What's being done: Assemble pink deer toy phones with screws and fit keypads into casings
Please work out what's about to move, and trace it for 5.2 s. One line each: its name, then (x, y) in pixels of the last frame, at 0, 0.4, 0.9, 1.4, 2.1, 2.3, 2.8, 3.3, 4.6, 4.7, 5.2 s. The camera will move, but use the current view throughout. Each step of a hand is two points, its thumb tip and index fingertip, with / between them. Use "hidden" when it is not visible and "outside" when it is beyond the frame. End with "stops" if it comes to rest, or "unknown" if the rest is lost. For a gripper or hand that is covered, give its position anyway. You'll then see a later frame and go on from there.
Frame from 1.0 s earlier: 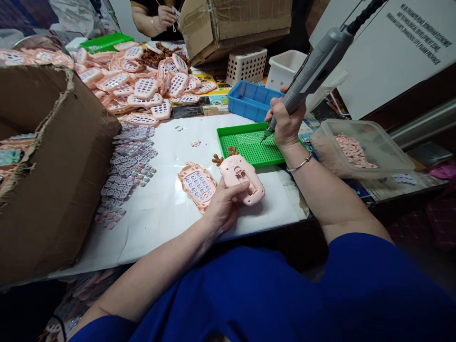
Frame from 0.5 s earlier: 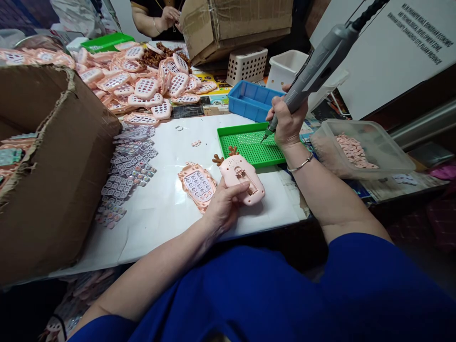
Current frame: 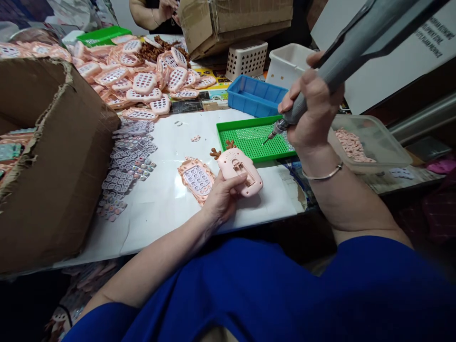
grey electric screwdriver: (349, 55) (379, 109) (358, 115) (357, 96) (314, 66) (313, 68) (360, 84) (331, 125) (335, 147) (341, 143) (397, 72)
pink deer toy phone: (239, 171) (239, 171) (239, 172) (240, 174) (239, 172) (239, 172) (238, 172) (237, 171) (235, 172) (236, 173) (251, 183)
left hand: (250, 174)/(241, 162) (251, 175)/(243, 162) (251, 174)/(243, 163) (253, 176)/(242, 164) (251, 173)/(240, 164) (251, 173)/(240, 164) (248, 172)/(241, 162) (248, 172)/(241, 162) (251, 176)/(241, 165) (252, 179)/(243, 166) (257, 181)/(252, 183)
right hand: (302, 71)/(311, 70) (333, 114)/(323, 100) (307, 129)/(306, 111) (301, 135)/(294, 123) (277, 88)/(284, 86) (278, 87)/(282, 86) (308, 91)/(310, 79) (288, 139)/(285, 118) (241, 194)/(246, 165) (248, 195)/(257, 173) (346, 90)/(360, 68)

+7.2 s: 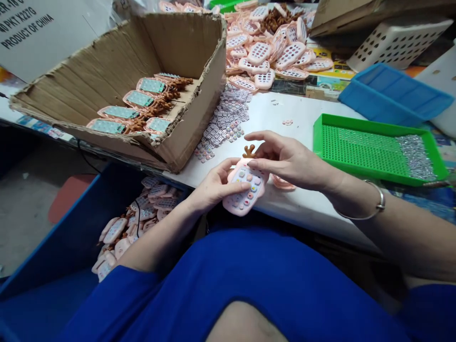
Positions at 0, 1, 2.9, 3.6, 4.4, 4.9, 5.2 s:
pink deer phone back casing with antlers: hidden hidden outside (343, 170) (279, 154) (296, 149) (320, 156)
left hand: (252, 187)/(248, 165) (159, 216)/(161, 212) (284, 126)/(287, 126) (320, 163)/(316, 154) (270, 105)/(264, 109) (278, 99)/(271, 111) (328, 149)/(321, 150)
right hand: (248, 164)/(241, 145) (294, 159)/(287, 152) outside (439, 133)/(310, 151) (266, 159)/(283, 137) (280, 152)/(297, 126) (295, 167)/(314, 134)

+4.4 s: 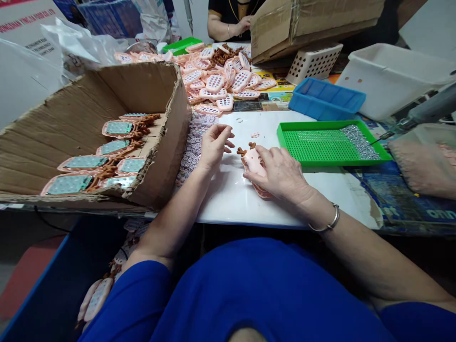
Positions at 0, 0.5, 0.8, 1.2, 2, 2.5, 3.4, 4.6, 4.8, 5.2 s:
grey electric screwdriver: (431, 107) (431, 107) (431, 107) (431, 107) (431, 107) (431, 107) (431, 107) (431, 107) outside outside
pink deer phone back casing with antlers: (255, 165) (267, 159) (286, 164) (290, 168) (285, 177) (280, 172) (288, 178) (303, 155) (323, 175) (317, 187)
left hand: (234, 126)/(230, 130) (238, 121)/(236, 131) (289, 160)/(286, 157) (297, 172)/(289, 162) (289, 171)/(280, 160) (286, 169)/(275, 152) (301, 179)/(287, 165) (314, 138)/(308, 138) (339, 155)/(327, 156) (332, 171)/(315, 168)
right hand: (245, 173)/(254, 150) (254, 165)/(262, 139) (270, 179)/(276, 145) (276, 191)/(283, 146) (286, 178)/(280, 158) (274, 184)/(285, 152) (291, 166)/(286, 163) (420, 148)/(432, 120) outside (394, 85)/(401, 49)

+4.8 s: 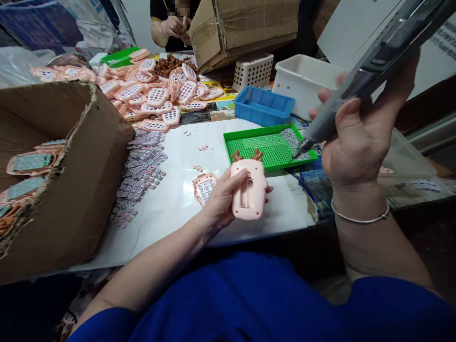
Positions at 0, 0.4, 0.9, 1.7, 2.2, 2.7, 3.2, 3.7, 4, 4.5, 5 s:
grey electric screwdriver: (370, 71) (307, 63) (277, 72) (292, 75) (269, 112) (272, 99) (283, 71) (283, 77) (286, 70) (340, 109) (331, 111)
pink deer phone back casing with antlers: (249, 188) (250, 198) (246, 196) (246, 194) (247, 196) (248, 199) (248, 199) (248, 198) (246, 196) stops
left hand: (254, 168)/(254, 166) (257, 182)/(250, 177) (254, 179)/(246, 176) (252, 180)/(245, 175) (252, 183)/(245, 175) (255, 186)/(250, 180) (256, 187)/(252, 180) (255, 187)/(250, 179) (253, 185)/(248, 177) stops
right hand: (341, 97)/(380, 34) (276, 103)/(280, 67) (246, 91)/(250, 92) (266, 76)/(276, 71) (242, 122)/(252, 108) (247, 129)/(249, 122) (251, 97)/(262, 93) (248, 99)/(256, 97) (251, 94)/(260, 90) (302, 113)/(302, 103) (297, 117)/(294, 109)

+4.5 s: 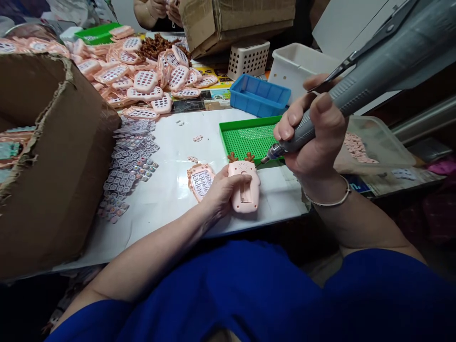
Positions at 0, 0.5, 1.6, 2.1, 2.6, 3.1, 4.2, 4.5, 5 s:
grey electric screwdriver: (363, 84) (351, 88) (338, 59) (299, 61) (296, 65) (303, 55) (322, 54) (317, 60) (305, 51)
pink deer phone back casing with antlers: (244, 185) (244, 185) (246, 190) (220, 155) (214, 147) (211, 144) (211, 148) (213, 149) (210, 145)
left hand: (253, 177)/(245, 166) (252, 177)/(246, 166) (256, 179)/(248, 170) (223, 148)/(219, 137) (212, 140)/(208, 132) (219, 145)/(213, 135) (221, 147)/(213, 138) (221, 148)/(212, 139) (216, 145)/(211, 138)
right hand: (316, 92)/(311, 86) (308, 98)/(300, 93) (287, 84)/(285, 78) (260, 88)/(268, 85) (257, 88)/(265, 85) (263, 79)/(274, 78) (260, 86)/(265, 80) (247, 93)/(258, 95) (263, 80)/(273, 79)

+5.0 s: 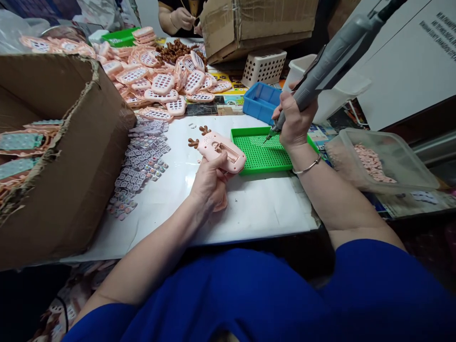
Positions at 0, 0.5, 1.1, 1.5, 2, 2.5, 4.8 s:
grey electric screwdriver: (326, 66) (316, 76) (358, 50) (336, 97) (333, 100) (372, 93) hidden
pink deer phone back casing with antlers: (222, 152) (222, 153) (222, 154) (222, 154) (221, 153) (226, 151) (102, 291)
left hand: (228, 152)/(223, 145) (226, 153)/(222, 143) (228, 153)/(223, 145) (229, 152)/(224, 146) (231, 151)/(225, 145) (244, 159)/(234, 144) (99, 310)/(111, 284)
right hand: (280, 92)/(289, 91) (275, 100)/(286, 95) (315, 67)/(309, 72) (290, 106)/(286, 95) (287, 110)/(287, 93) (349, 83)/(334, 75) unknown

